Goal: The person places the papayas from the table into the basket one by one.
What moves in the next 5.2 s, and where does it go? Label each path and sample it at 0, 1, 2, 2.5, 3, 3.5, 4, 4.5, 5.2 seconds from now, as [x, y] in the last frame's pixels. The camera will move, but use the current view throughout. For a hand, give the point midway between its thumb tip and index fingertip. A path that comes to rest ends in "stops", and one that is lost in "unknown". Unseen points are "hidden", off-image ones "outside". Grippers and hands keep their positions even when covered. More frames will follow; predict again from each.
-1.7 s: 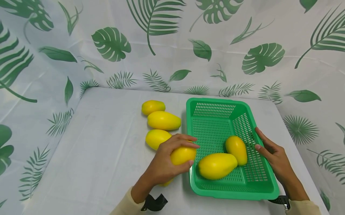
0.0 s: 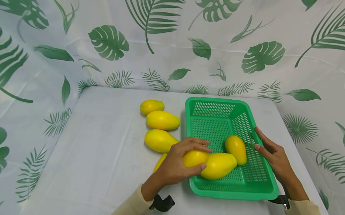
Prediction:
small yellow papaya: [196, 159] [203, 161] [204, 162] [208, 160] [205, 153] [217, 145] stops
left hand: [215, 158] [223, 162] [224, 162] [228, 160] [223, 155] [210, 149] [200, 146] [188, 143] [181, 139]

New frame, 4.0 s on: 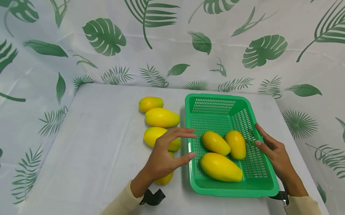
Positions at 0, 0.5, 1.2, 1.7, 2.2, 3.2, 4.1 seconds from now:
left hand: [201, 145] [188, 141] [181, 137] [178, 136] [175, 138] [171, 140] [177, 135]

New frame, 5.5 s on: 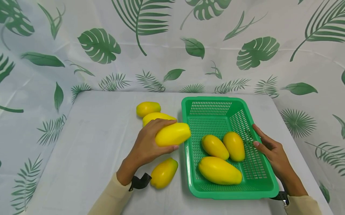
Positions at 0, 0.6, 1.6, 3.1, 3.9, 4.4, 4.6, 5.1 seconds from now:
large yellow papaya: [173, 135] [181, 134] [188, 132] [195, 128] [199, 126] [203, 127] [204, 127] [208, 128]
left hand: [183, 134] [192, 134] [198, 132] [206, 129] [209, 128] [213, 129] [214, 129] [217, 131]

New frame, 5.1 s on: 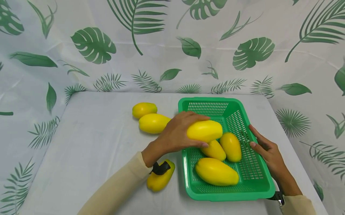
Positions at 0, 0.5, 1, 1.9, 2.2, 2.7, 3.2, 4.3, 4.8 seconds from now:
large yellow papaya: [204, 131] [206, 132] [210, 132] [215, 124] stops
large yellow papaya: [155, 124] [155, 124] [155, 124] [155, 124] [155, 124] [155, 124] [155, 124] [159, 123] [160, 128]
left hand: [214, 132] [217, 133] [219, 132] [219, 128] [211, 128] [200, 126] [187, 124] [174, 121] [173, 125]

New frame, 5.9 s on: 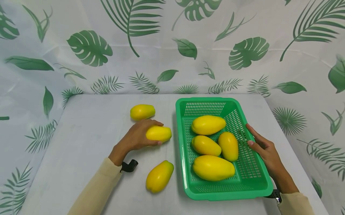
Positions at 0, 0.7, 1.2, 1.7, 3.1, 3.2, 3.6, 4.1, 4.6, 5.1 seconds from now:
large yellow papaya: [157, 134] [161, 133] [163, 133] [163, 133] [177, 135] [179, 136] [186, 137] [193, 139] [196, 142] [202, 145]
left hand: [168, 134] [171, 133] [173, 134] [174, 134] [188, 136] [190, 136] [196, 138] [202, 141] [205, 144] [208, 148]

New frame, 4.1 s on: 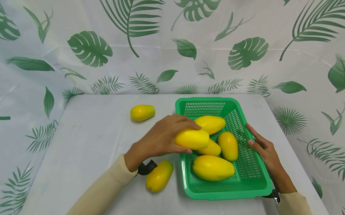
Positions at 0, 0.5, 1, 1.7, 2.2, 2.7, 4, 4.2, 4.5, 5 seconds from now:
large yellow papaya: [192, 139] [195, 142] [201, 145] [193, 133] stops
left hand: [201, 141] [204, 144] [208, 148] [206, 148] [194, 151] [188, 160] [182, 169] [181, 171] [178, 172] [177, 175]

